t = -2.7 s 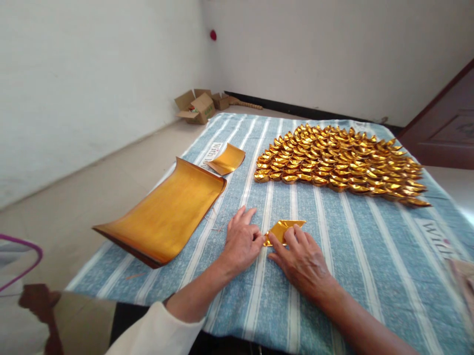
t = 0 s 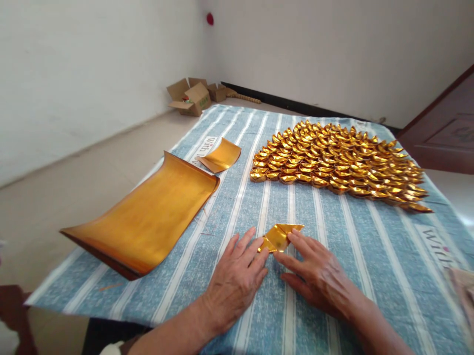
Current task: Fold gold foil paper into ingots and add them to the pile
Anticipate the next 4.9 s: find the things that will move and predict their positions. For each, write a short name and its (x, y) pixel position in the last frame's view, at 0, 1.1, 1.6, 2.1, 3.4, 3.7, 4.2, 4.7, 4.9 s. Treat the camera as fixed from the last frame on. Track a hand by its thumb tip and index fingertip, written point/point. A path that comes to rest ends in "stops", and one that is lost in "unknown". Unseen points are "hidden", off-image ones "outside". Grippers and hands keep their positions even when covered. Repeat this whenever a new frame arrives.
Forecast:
left hand: (265, 267)/(272, 252) (272, 284)/(271, 250) (270, 283)/(273, 251) (269, 283)/(274, 253) (247, 273)/(253, 256) (238, 269)/(245, 259) (260, 247)/(258, 247) (262, 242)/(263, 243) (265, 245)/(265, 239)
right hand: (287, 270)/(276, 255) (288, 273)/(275, 254) (288, 275)/(274, 254) (285, 274)/(275, 252) (285, 269)/(278, 257) (286, 269)/(278, 257) (284, 258)/(281, 257) (290, 256)/(280, 254) (291, 251)/(283, 254)

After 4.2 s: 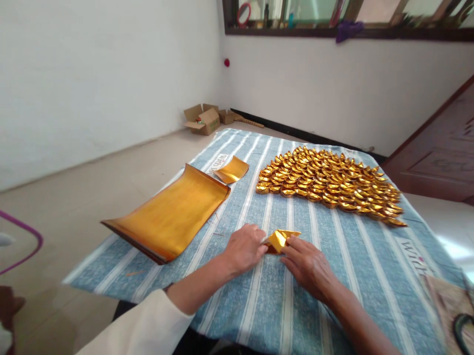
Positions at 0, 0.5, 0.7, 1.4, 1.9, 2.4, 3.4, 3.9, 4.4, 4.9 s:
small folded gold foil paper: (279, 240) (281, 239) (281, 239) (286, 230) (284, 243) (284, 238) stops
left hand: (264, 247)/(262, 247) (265, 243)/(267, 244) (268, 245)/(268, 241) (271, 228)/(270, 234) (278, 248)/(277, 246) (279, 241)/(277, 246) stops
right hand: (285, 256)/(281, 256) (289, 256)/(281, 254) (291, 252)/(283, 255) (297, 235)/(296, 238) (297, 250)/(297, 253) (296, 242)/(296, 248) (292, 238)/(295, 245) (292, 236)/(295, 244) stops

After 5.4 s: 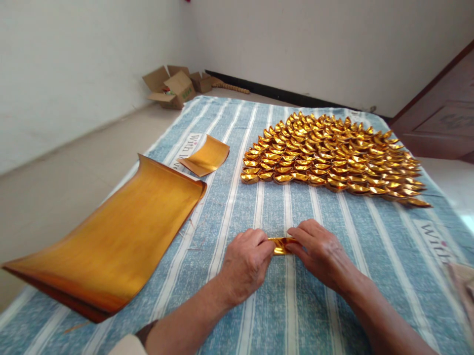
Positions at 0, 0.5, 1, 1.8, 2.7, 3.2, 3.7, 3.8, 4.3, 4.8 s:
left hand: (273, 249)/(272, 255) (272, 249)/(271, 255) (273, 248)/(272, 254) (273, 249)/(277, 250) (272, 249)/(275, 251) (270, 250)/(276, 253) (265, 248)/(273, 258) (269, 249)/(272, 257) (266, 255)/(271, 257) (265, 254)/(271, 256)
right hand: (289, 241)/(293, 246) (288, 240)/(292, 247) (288, 240)/(292, 248) (288, 239)/(292, 248) (281, 244)/(286, 244) (279, 247)/(285, 241) (278, 248)/(285, 242) (279, 247)/(285, 242) (283, 247)/(286, 243) (291, 249)/(288, 244)

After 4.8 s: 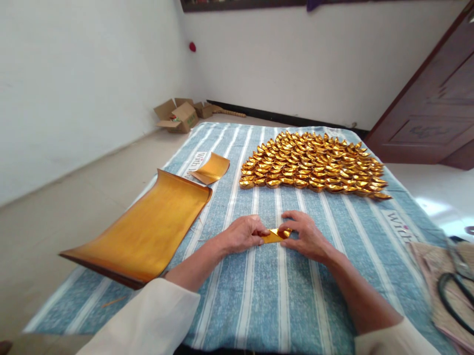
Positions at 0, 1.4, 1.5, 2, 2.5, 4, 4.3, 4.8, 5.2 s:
left hand: (260, 244)/(266, 245) (260, 242)/(264, 246) (262, 240)/(265, 246) (266, 234)/(266, 237) stops

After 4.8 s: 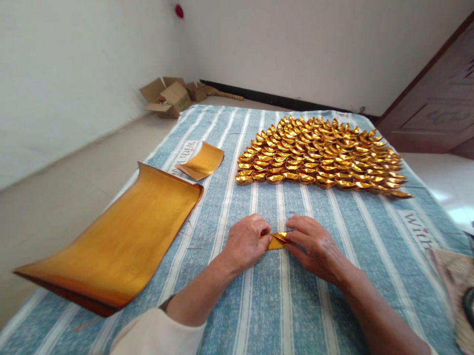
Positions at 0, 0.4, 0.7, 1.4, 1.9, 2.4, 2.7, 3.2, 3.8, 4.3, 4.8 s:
right hand: (286, 241)/(285, 243) (288, 240)/(284, 248) (287, 240)/(287, 251) (288, 242)/(286, 252) (288, 242)/(290, 253) (286, 244)/(288, 257) (286, 245)/(287, 256) (285, 247)/(289, 257) (287, 247)/(291, 258) (288, 246)/(291, 257) (288, 244)/(287, 251)

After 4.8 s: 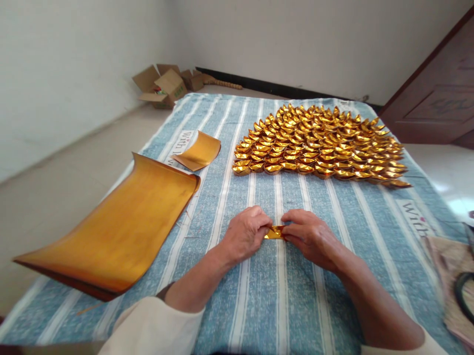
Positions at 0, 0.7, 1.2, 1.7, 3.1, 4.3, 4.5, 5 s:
right hand: (284, 233)/(284, 240) (283, 232)/(281, 237) (284, 232)/(277, 235) (284, 232)/(279, 236) (283, 232)/(277, 236) (291, 234)/(288, 233) (298, 237)/(294, 234) (287, 223)/(284, 226)

